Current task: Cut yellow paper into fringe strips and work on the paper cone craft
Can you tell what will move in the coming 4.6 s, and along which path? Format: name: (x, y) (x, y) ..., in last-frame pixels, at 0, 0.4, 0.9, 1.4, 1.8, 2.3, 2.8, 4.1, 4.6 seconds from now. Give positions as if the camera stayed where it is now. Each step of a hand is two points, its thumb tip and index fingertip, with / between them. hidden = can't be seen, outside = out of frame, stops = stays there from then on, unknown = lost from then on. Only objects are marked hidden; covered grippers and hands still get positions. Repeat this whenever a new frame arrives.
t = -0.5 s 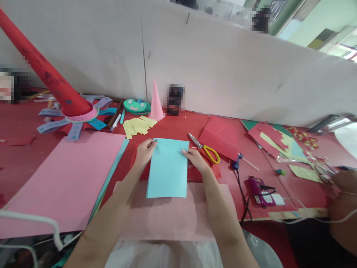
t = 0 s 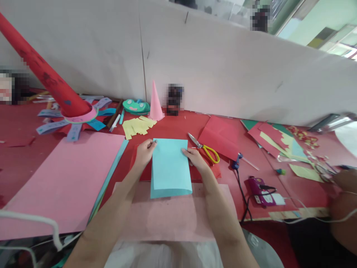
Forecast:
right hand: (182, 149)/(185, 156) (182, 149)/(185, 156) (182, 149)/(183, 155) (182, 149)/(181, 154) (182, 149)/(180, 153) (182, 149)/(180, 153) (188, 144)/(187, 153) (185, 148)/(182, 150) (181, 150)/(184, 156)

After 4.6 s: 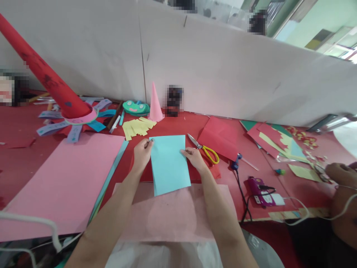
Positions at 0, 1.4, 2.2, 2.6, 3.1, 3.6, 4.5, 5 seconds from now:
light blue paper sheet: (170, 164) (164, 153) (160, 148) (159, 147) (167, 168) (169, 176) (165, 157) (166, 150)
left hand: (153, 140)/(148, 148) (143, 137)/(141, 147) (135, 136)/(134, 146) (132, 136)/(132, 145) (154, 144)/(152, 148) (163, 147)/(159, 153) (154, 142)/(148, 150) (154, 142)/(147, 150)
right hand: (180, 151)/(184, 156) (179, 154)/(181, 155) (179, 151)/(180, 151) (179, 151)/(179, 151) (184, 146)/(184, 155) (186, 144)/(183, 151) (181, 147)/(183, 155) (180, 148)/(184, 155)

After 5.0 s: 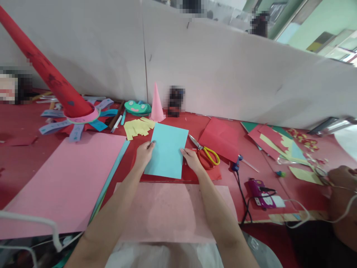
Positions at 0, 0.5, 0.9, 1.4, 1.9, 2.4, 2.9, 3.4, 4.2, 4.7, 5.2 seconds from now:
light blue paper sheet: (167, 150) (169, 148) (168, 142) (166, 139) (162, 135) (173, 144) (178, 143) (179, 143) (172, 138) (169, 139) (169, 140)
left hand: (155, 142)/(148, 150) (155, 142)/(150, 150) (153, 141)/(149, 150) (150, 140)/(147, 149) (148, 140)/(145, 148) (161, 144)/(155, 151) (162, 145)/(161, 150) (162, 147)/(164, 141) (157, 140)/(155, 144) (154, 139)/(150, 141) (152, 140)/(149, 141)
right hand: (181, 149)/(185, 156) (181, 149)/(183, 155) (179, 149)/(185, 157) (178, 151)/(181, 158) (178, 152)/(181, 157) (185, 146)/(183, 153) (188, 144)/(185, 149) (189, 144)/(185, 145) (185, 149)/(183, 148) (189, 148)/(178, 147) (179, 158)/(173, 154)

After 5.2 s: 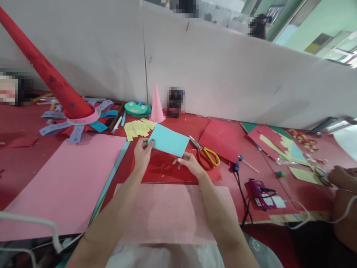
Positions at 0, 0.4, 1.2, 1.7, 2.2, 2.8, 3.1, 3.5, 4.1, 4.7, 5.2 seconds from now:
left hand: (152, 141)/(149, 142) (154, 141)/(151, 143) (159, 144)/(156, 137) (176, 156)/(171, 148) (173, 153)/(170, 146) (172, 153)/(168, 150) (172, 154)/(168, 151) (171, 154)/(168, 151) (172, 154)/(169, 151) (171, 155)/(170, 153) (173, 155)/(170, 154)
right hand: (179, 159)/(173, 154) (180, 150)/(179, 158) (186, 146)/(184, 147) (184, 147)/(184, 152) (183, 147)/(183, 147) (180, 149)/(180, 149) (180, 149)/(181, 151) (180, 149)/(180, 150) (182, 147)/(181, 151) (180, 151)/(177, 148) (179, 150)/(179, 152)

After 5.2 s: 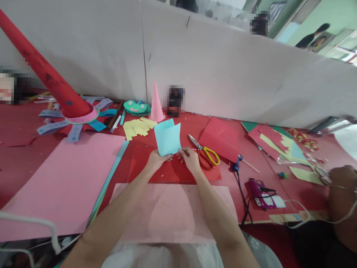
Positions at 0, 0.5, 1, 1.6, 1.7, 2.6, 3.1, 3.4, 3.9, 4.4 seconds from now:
left hand: (172, 155)/(170, 153) (171, 155)/(170, 155) (171, 155)/(169, 155) (171, 154)/(169, 154) (171, 154)/(169, 154) (172, 154)/(171, 155) (173, 154)/(172, 156) (173, 153)/(172, 154) (176, 160)/(175, 162) (177, 162)/(176, 164)
right hand: (179, 149)/(178, 152) (179, 149)/(179, 153) (179, 150)/(179, 152) (179, 150)/(179, 154) (178, 150)/(179, 154) (176, 151)/(178, 154) (174, 153)/(177, 156) (179, 151)/(180, 154) (190, 153)/(188, 166) (190, 157)/(189, 167)

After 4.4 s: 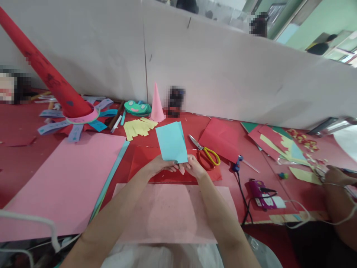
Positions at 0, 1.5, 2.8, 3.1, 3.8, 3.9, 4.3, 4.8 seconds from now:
light blue paper sheet: (172, 142) (166, 137) stops
left hand: (178, 162)/(177, 164) (177, 154)/(175, 155) (175, 154)/(172, 155) stops
right hand: (191, 158)/(189, 168) (181, 151)/(186, 156) (180, 150)/(183, 156) stops

